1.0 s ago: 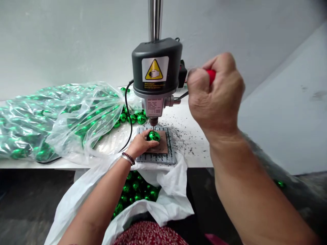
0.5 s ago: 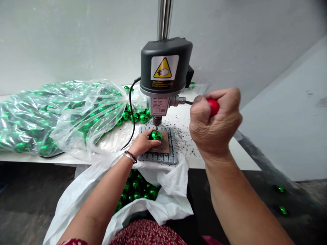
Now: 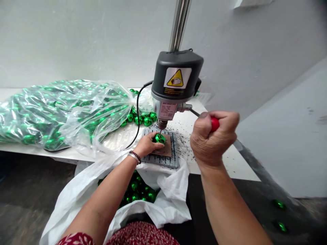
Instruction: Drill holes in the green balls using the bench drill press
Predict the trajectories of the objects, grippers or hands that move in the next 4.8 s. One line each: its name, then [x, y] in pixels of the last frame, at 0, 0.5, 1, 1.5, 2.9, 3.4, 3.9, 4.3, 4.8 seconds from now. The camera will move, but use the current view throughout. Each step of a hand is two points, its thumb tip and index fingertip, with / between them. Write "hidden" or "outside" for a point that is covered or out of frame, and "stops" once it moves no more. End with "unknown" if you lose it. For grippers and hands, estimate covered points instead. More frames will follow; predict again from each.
drill press lever with red knob: [214, 124] [210, 130] [227, 83] [231, 84] [225, 86] [225, 86] [226, 86] [226, 86] [225, 88]
shiny green ball: [159, 140] [160, 140] [142, 151] hidden hidden hidden hidden hidden hidden
left hand: [164, 146]/[162, 135] [164, 146]/[161, 135] [145, 160]/[147, 146] unknown
right hand: [204, 115]/[205, 118] [201, 119]/[202, 123] [212, 78]/[212, 84] [213, 76]/[213, 85] [211, 75]/[212, 84] [208, 75]/[219, 86] [208, 78]/[225, 86] [208, 77]/[226, 87] [207, 80]/[223, 88]

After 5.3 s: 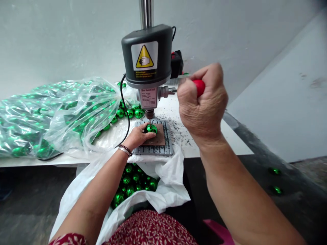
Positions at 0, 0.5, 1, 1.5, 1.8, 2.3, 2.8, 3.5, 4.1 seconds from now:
drill press lever with red knob: [198, 87] [195, 101] [190, 113] [202, 57] [204, 56] [205, 61] [204, 61] [201, 61] [199, 64]
shiny green ball: [150, 130] [151, 130] [151, 130] [145, 135] [127, 150] hidden hidden hidden hidden
shiny green ball: hidden hidden hidden hidden hidden hidden [107, 130] [136, 129] [148, 130]
left hand: [156, 134]/[152, 124] [155, 135]/[153, 127] [155, 135]/[154, 128] [150, 140]/[147, 130] [129, 158]/[129, 145] [108, 128]/[110, 121] [109, 134]/[108, 129] [140, 129]/[139, 127] [151, 136]/[148, 123]
right hand: [183, 78]/[190, 84] [183, 93]/[185, 97] [178, 110]/[181, 111] [184, 50]/[188, 61] [187, 55]/[187, 62] [188, 58]/[187, 63] [188, 52]/[187, 63] [181, 54]/[189, 63] [180, 55]/[190, 64]

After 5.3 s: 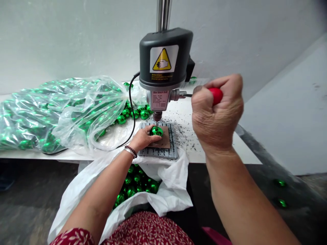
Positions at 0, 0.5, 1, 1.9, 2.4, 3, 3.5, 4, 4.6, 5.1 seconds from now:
drill press lever with red knob: [215, 96] [209, 109] [199, 124] [222, 69] [223, 72] [219, 75] [216, 75] [217, 78] [213, 102] [205, 115]
shiny green ball: [156, 133] [156, 133] [156, 133] [118, 191] hidden hidden hidden hidden hidden hidden
shiny green ball: hidden hidden hidden hidden [123, 120] [144, 132] [152, 131] [156, 132] stops
left hand: [160, 138]/[156, 127] [160, 138]/[156, 126] [160, 138]/[159, 130] [120, 144]/[122, 138] [126, 124]/[124, 119] [146, 131]/[145, 130] [157, 133]/[153, 127] [160, 137]/[155, 125] stops
right hand: [201, 90]/[204, 94] [197, 101]/[198, 104] [190, 115]/[192, 118] [201, 65]/[205, 70] [201, 63]/[205, 73] [197, 67]/[205, 74] [200, 63]/[205, 73] [199, 66]/[204, 75] [199, 93]/[202, 97] [193, 106]/[196, 110]

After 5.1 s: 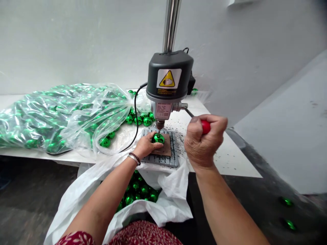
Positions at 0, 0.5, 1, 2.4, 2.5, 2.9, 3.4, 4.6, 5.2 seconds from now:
drill press lever with red knob: [205, 127] [204, 130] [218, 84] [218, 91] [217, 92] [216, 92] [216, 94] [209, 119] [204, 129]
shiny green ball: [158, 140] [158, 140] [143, 151] hidden hidden hidden hidden hidden hidden
shiny green ball: [105, 142] [105, 142] [105, 142] [145, 139] [147, 139] [152, 136] [157, 136] [158, 140] [158, 140]
left hand: [162, 145]/[159, 134] [162, 145]/[159, 134] [145, 161]/[145, 145] [148, 139]/[148, 137] [150, 137]/[150, 136] [157, 137]/[151, 132] [160, 139]/[158, 134] [162, 146]/[157, 133] [162, 146]/[158, 134]
right hand: [194, 118]/[196, 121] [193, 119]/[196, 121] [199, 80]/[204, 86] [199, 85]/[206, 91] [198, 85]/[205, 91] [198, 84]/[205, 91] [202, 83]/[205, 91] [199, 111]/[200, 114] [193, 121]/[195, 123]

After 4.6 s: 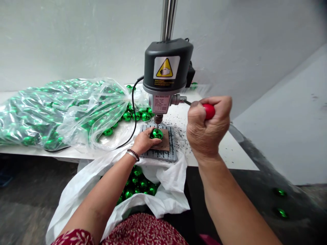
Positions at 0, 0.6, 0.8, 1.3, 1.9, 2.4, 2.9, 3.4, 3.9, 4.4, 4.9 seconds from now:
drill press lever with red knob: [208, 111] [202, 122] [199, 127] [219, 83] [222, 83] [220, 85] [218, 87] [218, 72] [218, 64] [219, 64] [219, 82]
shiny green ball: [156, 135] [156, 135] [156, 135] [151, 138] [122, 169] hidden hidden hidden hidden hidden hidden
shiny green ball: [108, 131] [108, 131] [108, 131] [108, 131] [108, 131] [112, 132] [129, 127] [150, 132] [153, 132] [157, 134] [157, 134]
left hand: [160, 141]/[155, 128] [160, 141]/[157, 129] [160, 141]/[157, 129] [157, 145]/[155, 133] [126, 158]/[129, 144] [113, 129]/[113, 128] [130, 127]/[130, 125] [153, 134]/[152, 128] [156, 137]/[154, 128] [161, 139]/[158, 128] [161, 140]/[159, 130]
right hand: [197, 103]/[199, 107] [191, 114]/[194, 116] [188, 120]/[191, 122] [198, 75]/[205, 84] [204, 79]/[203, 82] [202, 75]/[201, 82] [201, 75]/[205, 86] [199, 65]/[207, 75] [200, 57]/[214, 69] [201, 57]/[213, 68] [201, 72]/[208, 82]

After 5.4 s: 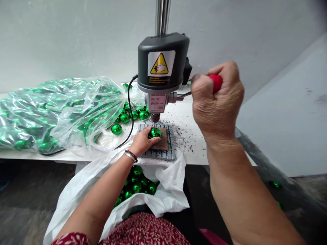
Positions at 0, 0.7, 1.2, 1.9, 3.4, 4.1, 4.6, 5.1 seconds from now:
drill press lever with red knob: [215, 83] [213, 87] [210, 97] [203, 114] [219, 77] [219, 80] [217, 83] [215, 83]
shiny green ball: [155, 135] [155, 134] [155, 134] [155, 135] [118, 162] hidden hidden hidden
shiny green ball: [117, 129] [117, 129] [117, 129] [117, 129] [117, 129] [118, 128] [124, 124] [146, 132]
left hand: [160, 138]/[156, 130] [160, 136]/[154, 132] [159, 137]/[155, 132] [159, 137]/[155, 132] [117, 156]/[124, 161] [120, 127]/[117, 125] [119, 121]/[126, 124] [151, 134]/[149, 130]
right hand: [199, 75]/[203, 84] [196, 78]/[201, 87] [194, 89]/[198, 95] [191, 106]/[193, 110] [204, 72]/[199, 80] [201, 71]/[200, 80] [199, 72]/[202, 83] [197, 73]/[202, 82]

